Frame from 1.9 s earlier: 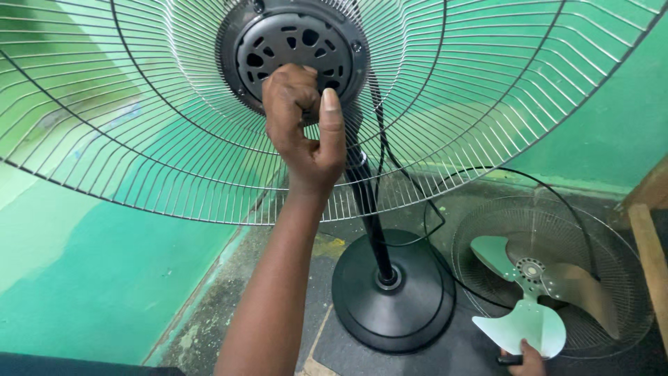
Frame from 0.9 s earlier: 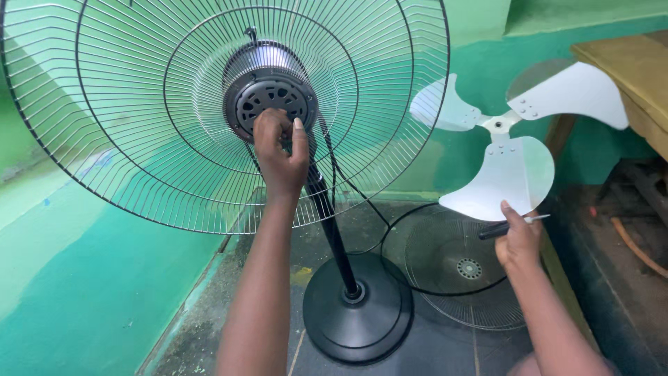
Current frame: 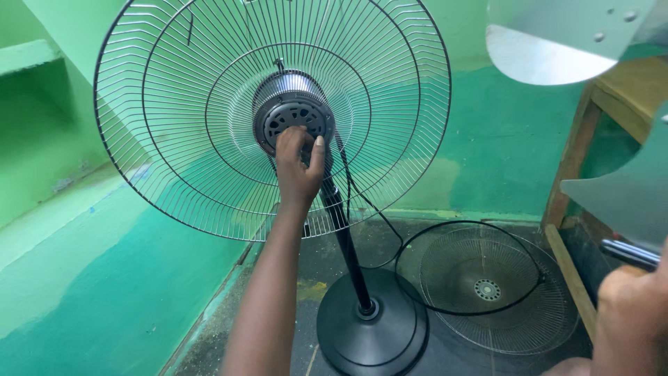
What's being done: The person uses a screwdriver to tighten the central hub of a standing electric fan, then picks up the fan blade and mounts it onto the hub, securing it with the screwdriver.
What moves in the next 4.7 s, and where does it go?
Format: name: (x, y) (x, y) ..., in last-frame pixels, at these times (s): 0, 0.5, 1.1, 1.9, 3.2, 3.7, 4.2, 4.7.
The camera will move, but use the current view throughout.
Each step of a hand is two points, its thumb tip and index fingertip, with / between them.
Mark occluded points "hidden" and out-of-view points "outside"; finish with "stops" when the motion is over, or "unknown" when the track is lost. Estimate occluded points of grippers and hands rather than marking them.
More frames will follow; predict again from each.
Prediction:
three-blade metal fan propeller: (652, 94) (498, 120) (330, 202) (292, 237) (293, 197) (296, 188) (290, 179) (285, 173)
black-handled screwdriver: (639, 256) (575, 261) (462, 238) (442, 227) (422, 203) (425, 200) (423, 202) (410, 206)
left hand: (320, 143)/(310, 148) (177, 163)/(252, 141) (206, 193)/(219, 193) (289, 155)/(291, 138) (287, 150)/(282, 133) (271, 189)/(282, 191) (299, 197)/(291, 196) (294, 190)/(287, 185)
right hand: (642, 231)/(642, 227) (568, 231)/(583, 211) (445, 223)/(452, 214) (415, 216)/(424, 210) (404, 189)/(412, 182) (407, 184)/(415, 176) (412, 178)/(428, 154) (395, 188)/(413, 150)

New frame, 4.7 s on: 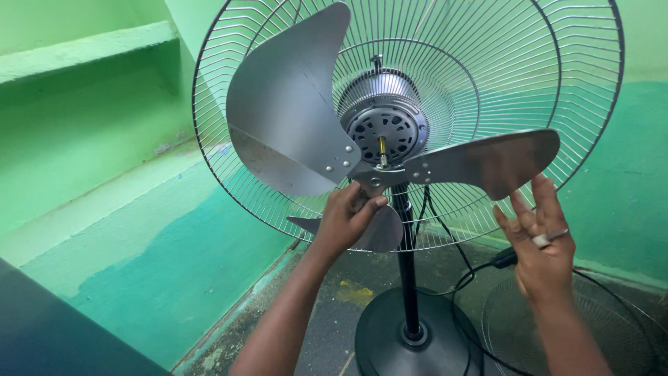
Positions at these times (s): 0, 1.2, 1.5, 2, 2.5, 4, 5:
three-blade metal fan propeller: (377, 180) (390, 173) (389, 170) (392, 165) (379, 161) (381, 160) (387, 166)
black-handled screwdriver: (527, 248) (518, 248) (515, 251) (475, 259) (474, 263) (470, 285) (469, 196)
left hand: (384, 201)/(375, 193) (405, 190)/(399, 188) (406, 184)/(406, 181) (411, 177)/(409, 183) (391, 167)/(387, 158) (372, 151)/(387, 134) (379, 155)/(391, 147)
right hand: (510, 221)/(544, 178) (501, 225)/(520, 184) (497, 227)/(512, 187) (451, 244)/(460, 204) (454, 247)/(464, 211) (447, 265)/(454, 257) (460, 212)/(467, 174)

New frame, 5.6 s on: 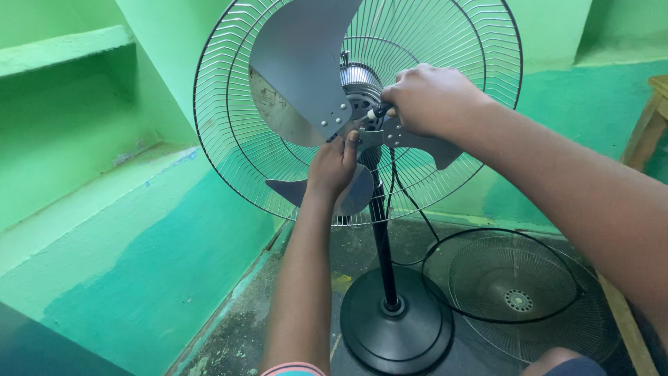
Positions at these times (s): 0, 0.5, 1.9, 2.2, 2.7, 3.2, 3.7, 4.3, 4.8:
left hand: (354, 130)/(353, 145) (355, 130)/(362, 123) stops
right hand: (397, 117)/(395, 105) (402, 113)/(394, 112) (381, 107)/(363, 96) (381, 114)/(401, 99) (360, 98)/(342, 92) (373, 108)/(386, 96) (385, 104)/(389, 98) (369, 115)/(384, 105) (384, 105)/(377, 96)

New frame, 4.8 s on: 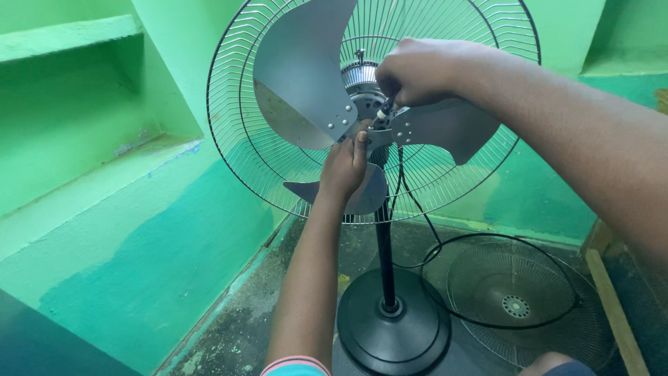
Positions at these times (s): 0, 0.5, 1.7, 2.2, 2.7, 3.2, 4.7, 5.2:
black-handled screwdriver: (386, 108) (390, 96) (386, 85) (375, 84) (368, 81) (377, 81) (372, 83) (379, 82)
right hand: (396, 105)/(389, 96) (390, 85)/(389, 72) (393, 54)/(381, 39) (379, 44)/(370, 39) (355, 59)/(376, 46) (370, 83)/(377, 52) (375, 48)/(370, 37) (379, 53)/(386, 44)

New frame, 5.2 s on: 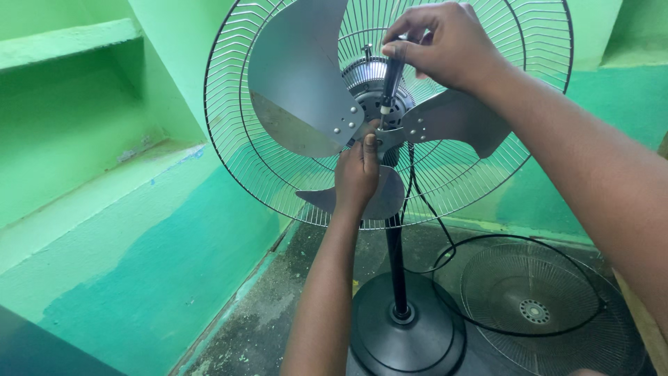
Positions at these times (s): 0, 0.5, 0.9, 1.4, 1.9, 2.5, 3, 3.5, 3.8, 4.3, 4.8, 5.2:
black-handled screwdriver: (391, 84) (395, 84) (386, 82) (389, 86) (387, 82) (380, 84) (379, 87) (377, 86) (379, 85) (394, 85) (429, 51) (402, 107)
left hand: (370, 135)/(378, 123) (370, 134)/(379, 121) (370, 134)/(378, 123) (369, 135)/(377, 122) (371, 134)/(381, 122) (370, 134)/(382, 119) (369, 137)/(381, 122) (368, 136)/(383, 122) (368, 136)/(383, 122) (370, 138)/(379, 126) (369, 136)/(378, 124) (371, 140)/(370, 149)
right hand: (392, 52)/(399, 42) (375, 55)/(399, 48) (392, 52)/(377, 29) (369, 57)/(391, 51) (401, 51)/(373, 33) (373, 57)/(375, 40) (373, 57)/(382, 43) (364, 60)/(380, 47) (363, 60)/(386, 48) (392, 59)/(401, 52) (441, 36)/(458, 37) (406, 96)/(406, 92)

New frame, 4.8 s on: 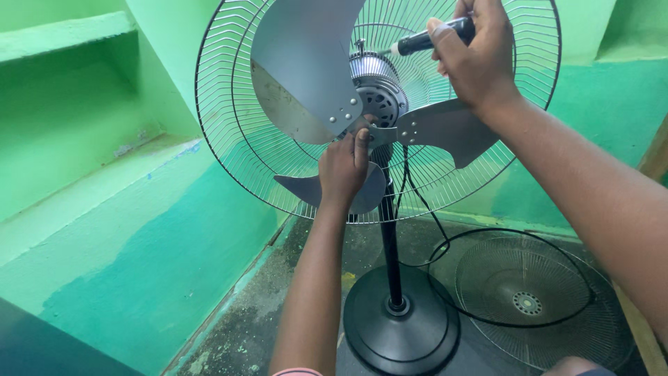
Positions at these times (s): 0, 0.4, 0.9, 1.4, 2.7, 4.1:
black-handled screwdriver: (423, 42) (397, 99) (406, 95) (401, 93) (410, 100) (412, 95)
left hand: (364, 128)/(373, 117) (366, 132)/(366, 141) (365, 130)/(362, 138) (363, 124)/(362, 134) (368, 137)/(362, 125) (371, 141)/(362, 133)
right hand: (435, 27)/(452, 28) (401, 87)/(401, 84) (417, 70)/(419, 71) (412, 71)/(414, 69) (421, 78)/(421, 78) (429, 72)/(429, 73)

